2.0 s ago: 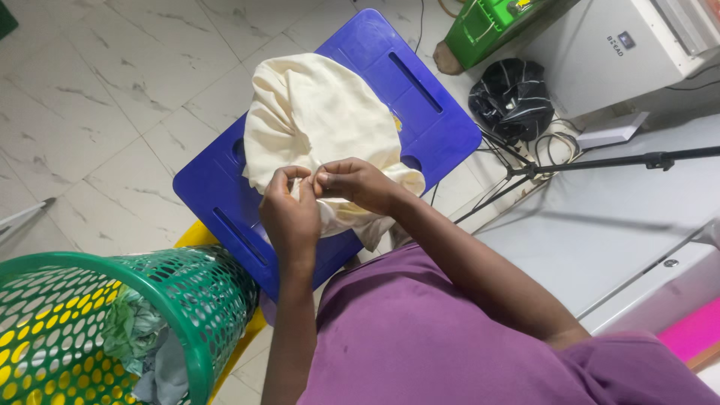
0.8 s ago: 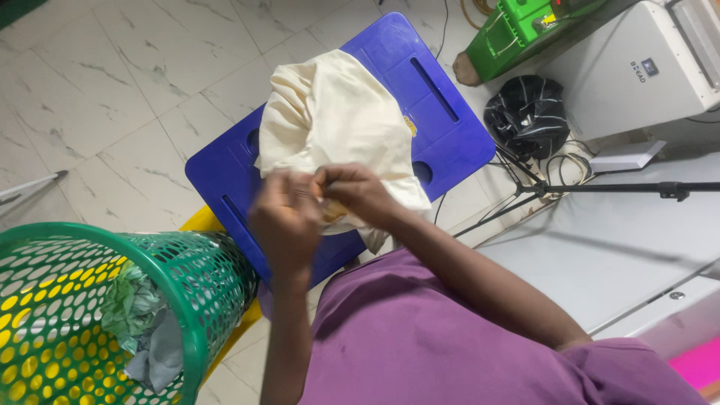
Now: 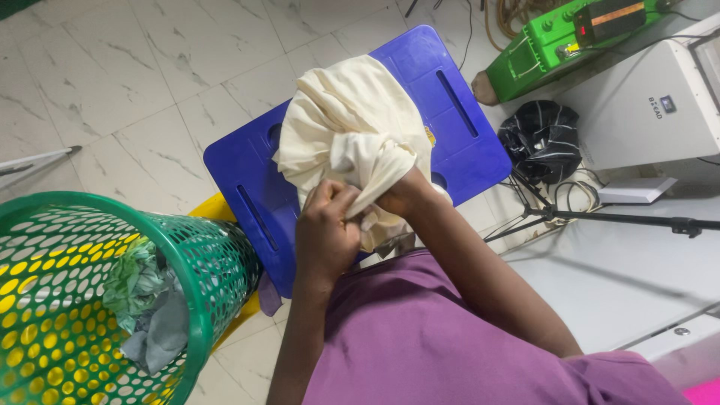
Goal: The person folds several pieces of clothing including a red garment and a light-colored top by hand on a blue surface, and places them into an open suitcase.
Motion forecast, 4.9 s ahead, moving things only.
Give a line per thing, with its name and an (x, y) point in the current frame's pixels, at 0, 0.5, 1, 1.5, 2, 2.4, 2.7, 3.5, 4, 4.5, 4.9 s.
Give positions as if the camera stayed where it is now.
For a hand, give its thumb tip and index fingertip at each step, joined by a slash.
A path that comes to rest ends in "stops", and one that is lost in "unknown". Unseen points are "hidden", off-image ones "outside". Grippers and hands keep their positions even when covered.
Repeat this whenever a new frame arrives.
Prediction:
cream satin long-sleeved top: (358, 141) (360, 143) (354, 156) (341, 163) (344, 161) (361, 173) (375, 180) (377, 166) (410, 211) (400, 100) (357, 133)
left hand: (362, 218)/(371, 205) (366, 201)/(363, 181) (309, 194)/(318, 193) (306, 207)/(316, 208) (343, 203)/(334, 193) (404, 250)/(396, 203) (361, 204)/(328, 176) (362, 200)/(344, 165) (322, 205)/(329, 206) (215, 225)/(235, 203) (279, 214)/(302, 183)
right hand: (363, 161)/(355, 145) (368, 140)/(352, 133) (370, 194)/(357, 181) (375, 211)/(384, 138) (380, 138)/(360, 123) (357, 221)/(350, 193) (365, 205)/(358, 180) (361, 202)/(357, 174) (423, 213)/(418, 184) outside (352, 244)/(342, 205)

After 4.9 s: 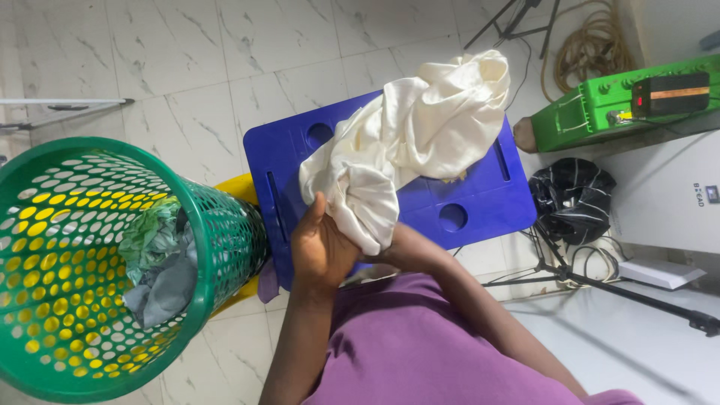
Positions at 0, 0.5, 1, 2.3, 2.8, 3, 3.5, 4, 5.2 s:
cream satin long-sleeved top: (399, 141) (422, 138) (430, 141) (386, 161) (397, 157) (388, 179) (395, 157) (391, 165) (608, 117)
left hand: (313, 195)/(340, 174) (378, 220)/(335, 175) (300, 191)/(306, 177) (338, 236)/(334, 228) (305, 197)/(305, 186) (306, 213)/(304, 200) (290, 191)/(287, 183) (324, 202)/(300, 176) (607, 74)/(605, 60)
right hand: (369, 245)/(367, 207) (431, 185)/(428, 160) (589, 128)/(578, 119) (432, 205)/(418, 192) (460, 210)/(466, 197) (445, 245)/(453, 220) (500, 231)/(497, 223) (428, 233)/(457, 221) (674, 149)/(670, 146)

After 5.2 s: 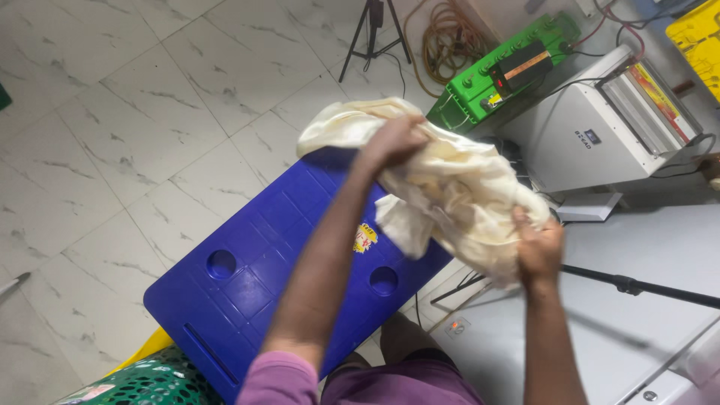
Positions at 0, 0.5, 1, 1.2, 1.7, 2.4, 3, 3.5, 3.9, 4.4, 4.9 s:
cream satin long-sleeved top: (450, 186) (456, 167) (320, 232) (251, 288) (289, 258) (272, 261) (270, 272) (238, 306) (252, 293) (259, 280) (270, 259)
left hand: (432, 139)/(426, 119) (336, 67)/(333, 57) (101, 48)/(108, 37) (64, 184)/(76, 177) (171, 288)/(152, 280) (209, 380)/(200, 381) outside/(221, 403) outside outside (324, 280)/(292, 260) (247, 349)/(232, 342)
right hand: (517, 209)/(514, 203) (597, 207)/(594, 194) outside/(426, 391) outside outside/(236, 400) outside/(255, 402) outside/(218, 403) outside outside (323, 284)/(316, 276) (334, 243)/(339, 245)

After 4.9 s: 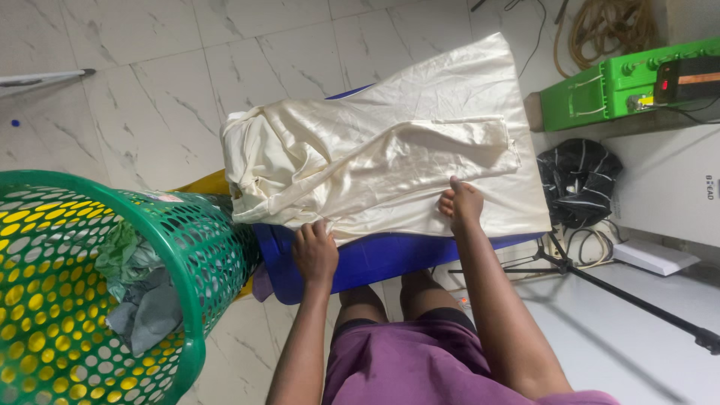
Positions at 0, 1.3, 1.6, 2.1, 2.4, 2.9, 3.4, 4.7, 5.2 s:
cream satin long-sleeved top: (388, 163) (387, 179) (384, 200) (378, 191) (391, 179) (384, 167) (380, 155) (386, 162) (402, 165)
left hand: (332, 235)/(323, 223) (305, 257)/(304, 251) (305, 295)/(306, 296) (261, 179)/(238, 173) (231, 114)/(221, 130) (211, 118)/(213, 121) (312, 168)/(305, 162) (300, 212)/(308, 200) (323, 146)/(300, 125)
right hand: (452, 178)/(452, 183) (502, 227)/(506, 229) (493, 249)/(498, 254) (473, 217)/(518, 215) (391, 194)/(404, 182) (371, 186)/(377, 174) (269, 132)/(290, 110) (489, 100)/(473, 92) (546, 121)/(514, 119)

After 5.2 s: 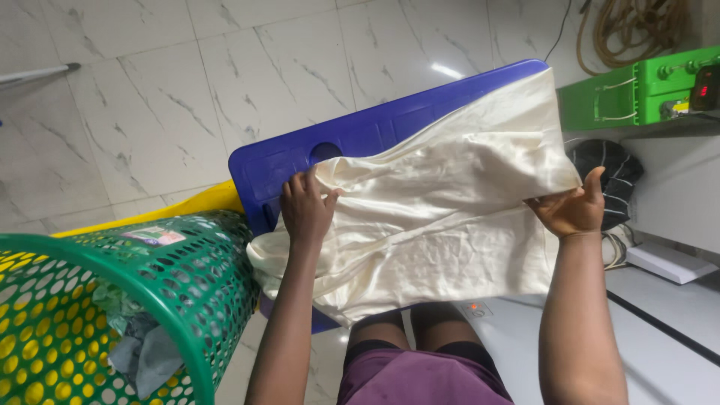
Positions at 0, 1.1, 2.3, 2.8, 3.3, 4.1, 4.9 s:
cream satin long-sleeved top: (425, 214) (437, 215) (428, 224) (433, 216) (432, 217) (431, 204) (437, 241)
left hand: (339, 192)/(313, 170) (326, 166)/(307, 151) (350, 328)/(366, 308) (333, 271)/(332, 261) (335, 270)/(333, 262) (339, 281)/(345, 264) (346, 242)/(332, 219)
right hand: (586, 171)/(548, 163) (525, 125)/(546, 107) (540, 283)/(539, 278) (558, 229)/(554, 230) (665, 222)/(675, 218) (540, 218)/(559, 225) (520, 195)/(542, 171)

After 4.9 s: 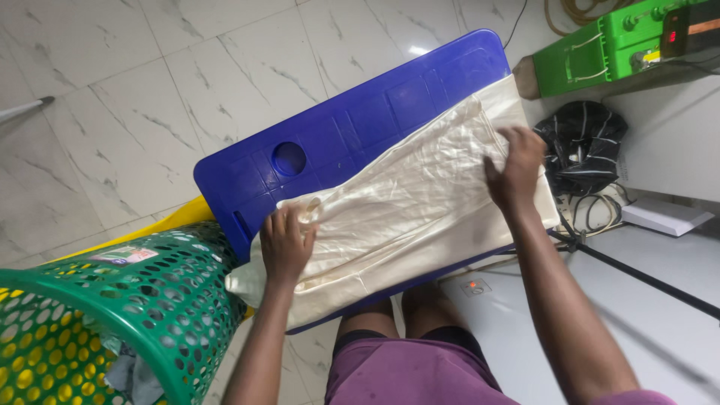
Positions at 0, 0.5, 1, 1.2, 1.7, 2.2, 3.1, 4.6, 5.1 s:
cream satin long-sleeved top: (405, 214) (409, 215) (412, 234) (414, 238) (417, 242) (410, 243) (405, 235) (440, 226) (456, 226)
left hand: (317, 228)/(299, 207) (302, 225)/(293, 209) (314, 269)/(319, 264) (313, 271)/(319, 267) (312, 272)/(317, 268) (314, 274)/(319, 267) (268, 307)/(267, 322) (342, 258)/(321, 246) (365, 243)/(350, 240)
right hand: (483, 157)/(500, 129) (469, 121)/(465, 109) (547, 154)/(540, 153) (558, 150)/(556, 155) (575, 192)/(583, 181) (519, 183)/(550, 171) (342, 287)/(337, 249) (397, 275)/(389, 275) (389, 294)/(438, 272)

